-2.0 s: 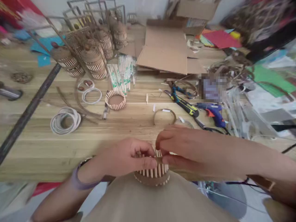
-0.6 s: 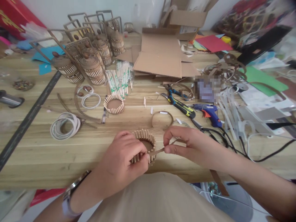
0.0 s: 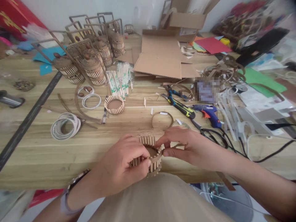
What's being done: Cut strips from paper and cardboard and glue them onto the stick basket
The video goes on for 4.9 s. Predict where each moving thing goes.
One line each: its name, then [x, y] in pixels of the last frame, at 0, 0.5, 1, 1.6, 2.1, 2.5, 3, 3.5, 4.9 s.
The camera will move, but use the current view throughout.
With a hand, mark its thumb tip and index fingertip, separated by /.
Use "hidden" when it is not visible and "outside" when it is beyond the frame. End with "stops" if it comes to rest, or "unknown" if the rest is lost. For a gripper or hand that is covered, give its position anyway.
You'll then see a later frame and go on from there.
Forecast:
round stick basket: [147, 155] [149, 154] [149, 147] [146, 147] [148, 152] [148, 143] [145, 144] [146, 142] [150, 150]
long brown cardboard strip: [160, 155] [160, 157] [161, 152] [165, 149] [160, 153] [204, 194] [171, 149] [167, 150] [195, 184]
left hand: [146, 158]/[143, 169] [143, 156]/[141, 164] [158, 154]/[152, 165] [149, 153]/[145, 165] [150, 161]/[142, 171] [147, 157]/[147, 160] [153, 153]/[152, 160] [151, 150]/[147, 160] [150, 162]/[148, 169]
right hand: [160, 150]/[156, 150] [163, 153]/[163, 161] [163, 150]/[158, 155] [174, 144]/[168, 139] [164, 147]/[155, 147] [161, 147]/[159, 153] [163, 152]/[154, 140] [171, 154]/[158, 146] [169, 148]/[162, 154]

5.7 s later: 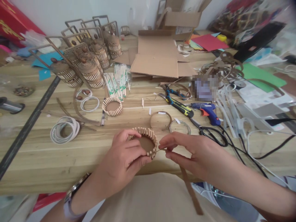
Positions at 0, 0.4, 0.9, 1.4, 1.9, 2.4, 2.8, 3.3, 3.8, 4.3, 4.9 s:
round stick basket: [144, 143] [142, 145] [146, 153] [145, 152] [145, 143] [145, 147] [149, 156] [148, 141] [141, 139] stops
long brown cardboard strip: [189, 185] [161, 154] [160, 157] [158, 159] [156, 156] [164, 153] [164, 159] [157, 152] [153, 148] [153, 150] [153, 143]
left hand: [150, 156]/[146, 165] [147, 157]/[144, 166] [147, 172]/[143, 176] [146, 170]/[141, 175] [154, 158]/[154, 166] [150, 161]/[145, 170] [152, 177]/[145, 180] [153, 152]/[153, 159] [143, 150]/[144, 155] [143, 149]/[144, 153] [148, 151]/[143, 148]
right hand: [170, 151]/[161, 149] [173, 152]/[159, 150] [164, 154]/[154, 157] [162, 156]/[158, 163] [160, 152]/[154, 160] [171, 146]/[165, 149] [165, 152]/[158, 157] [160, 150]/[153, 151] [159, 154]/[152, 148] [161, 147]/[157, 148] [159, 142]/[155, 145]

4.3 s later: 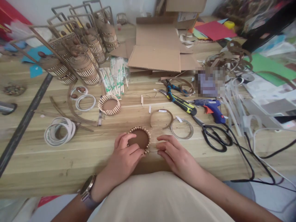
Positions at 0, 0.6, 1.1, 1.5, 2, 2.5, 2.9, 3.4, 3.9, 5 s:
round stick basket: [139, 140] [140, 139] [141, 137] [140, 137] [139, 136] [134, 130] [135, 129] [134, 127] stops
long brown cardboard strip: [154, 152] [153, 144] [153, 139] [150, 134] [148, 126] [143, 133] [145, 133] [142, 134] stops
left hand: [143, 151]/[143, 154] [148, 153]/[143, 150] [150, 146]/[147, 148] [150, 145]/[149, 147] [145, 147]/[143, 149] [137, 139]/[138, 141] [135, 137]/[137, 139] [138, 135]/[140, 138] [140, 136]/[140, 139] [139, 135]/[137, 137]
right hand: [162, 148]/[157, 149] [159, 143]/[156, 146] [157, 137]/[152, 138] [152, 134]/[147, 133] [151, 133]/[150, 139] [148, 143]/[139, 135] [149, 137]/[138, 126] [144, 133]/[143, 135] stops

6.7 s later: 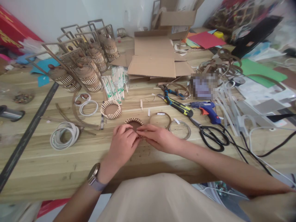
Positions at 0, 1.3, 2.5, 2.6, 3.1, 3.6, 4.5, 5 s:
round stick basket: [134, 128] [133, 116] stops
curled brown cardboard strip: [160, 114] [162, 107] [215, 72] [211, 70] hidden hidden hidden hidden
brown cardboard strip: [181, 86] [181, 86] [181, 86] [181, 86] [204, 72] [204, 74] [162, 141] [164, 141]
left hand: [138, 136]/[138, 139] [146, 137]/[150, 131] [142, 133]/[144, 127] [143, 133]/[145, 127] [144, 136]/[148, 133] [148, 138]/[152, 136] [130, 129]/[140, 126] [138, 137]/[140, 135]
right hand: [144, 137]/[135, 135] [171, 118]/[169, 120] [229, 73]/[221, 82] [220, 74]/[216, 81] [192, 87]/[191, 93] [188, 93]/[187, 96] [192, 150]/[178, 149] [200, 149]/[189, 149]

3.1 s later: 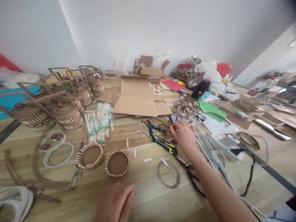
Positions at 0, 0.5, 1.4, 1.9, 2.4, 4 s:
brown cardboard strip: [178, 113] [178, 117] [152, 200] [154, 197] [157, 204] [166, 209]
thin roll of double-sided tape: [168, 174] [168, 174] [168, 174] [168, 174] [168, 174] [183, 136]
left hand: [131, 196]/[136, 187] [136, 197]/[140, 190] [114, 193]/[126, 183] [123, 199]/[126, 192] [125, 206]/[130, 208] [137, 218]/[140, 209]
right hand: [171, 126]/[171, 130] [169, 133]/[169, 136] [185, 207]/[172, 209] [192, 202]/[182, 203] [172, 190]/[175, 190] [186, 157]/[184, 155]

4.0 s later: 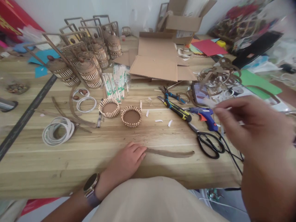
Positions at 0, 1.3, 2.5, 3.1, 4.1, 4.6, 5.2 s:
brown cardboard strip: [169, 154] [148, 152] [148, 152] [149, 151] [148, 151] [148, 152] [164, 132]
thin roll of double-sided tape: [207, 96] [157, 160] [156, 160] [156, 160] [165, 163] [163, 159] hidden
left hand: [145, 153]/[147, 150] [137, 165]/[142, 158] [134, 162]/[138, 155] [136, 157]/[141, 149] [138, 155]/[142, 149] [140, 153]/[141, 148] [140, 157]/[145, 162]
right hand: [203, 116]/[201, 116] [144, 147]/[145, 152] [146, 146]/[145, 153] [147, 145]/[148, 154] [153, 147]/[154, 150] [150, 149]/[152, 152] [153, 152]/[153, 153]

